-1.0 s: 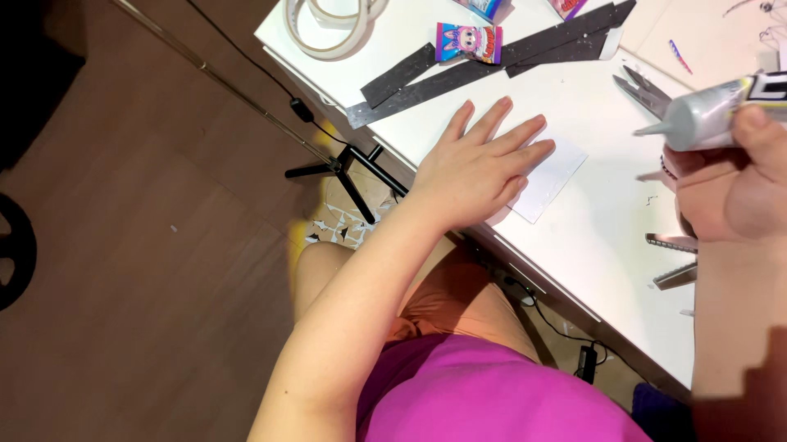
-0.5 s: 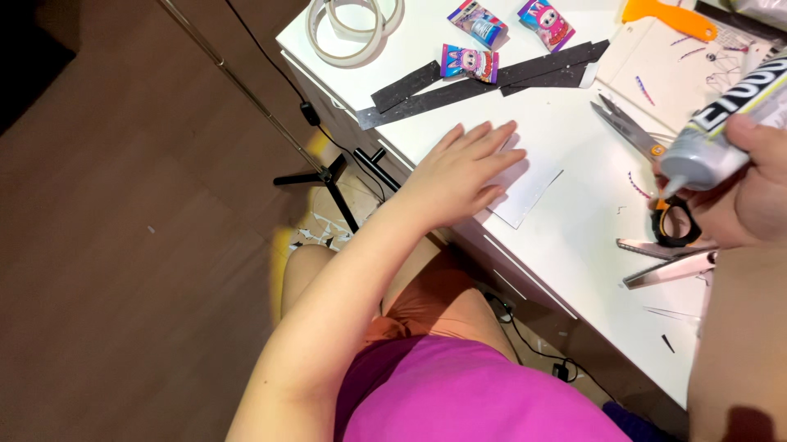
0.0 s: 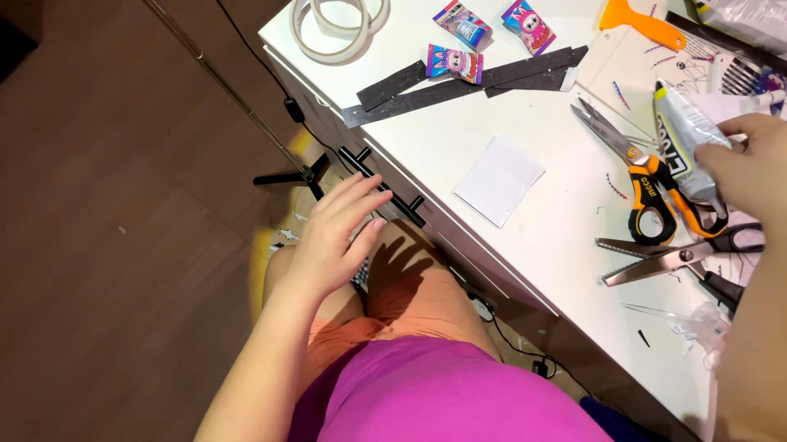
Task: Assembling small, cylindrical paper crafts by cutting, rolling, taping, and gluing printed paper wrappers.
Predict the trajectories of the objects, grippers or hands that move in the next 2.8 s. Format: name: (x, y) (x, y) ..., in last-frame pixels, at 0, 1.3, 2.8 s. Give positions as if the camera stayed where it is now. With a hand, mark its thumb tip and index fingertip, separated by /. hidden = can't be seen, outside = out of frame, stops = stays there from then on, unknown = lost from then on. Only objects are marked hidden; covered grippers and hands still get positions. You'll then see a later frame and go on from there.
small white paper sheet: (499, 182) (479, 173) (476, 174)
left hand: (380, 219)/(390, 195) (441, 181)/(459, 158) (377, 101)/(361, 88)
right hand: (703, 148)/(721, 127) (625, 252)/(624, 187) (374, 343)/(388, 333)

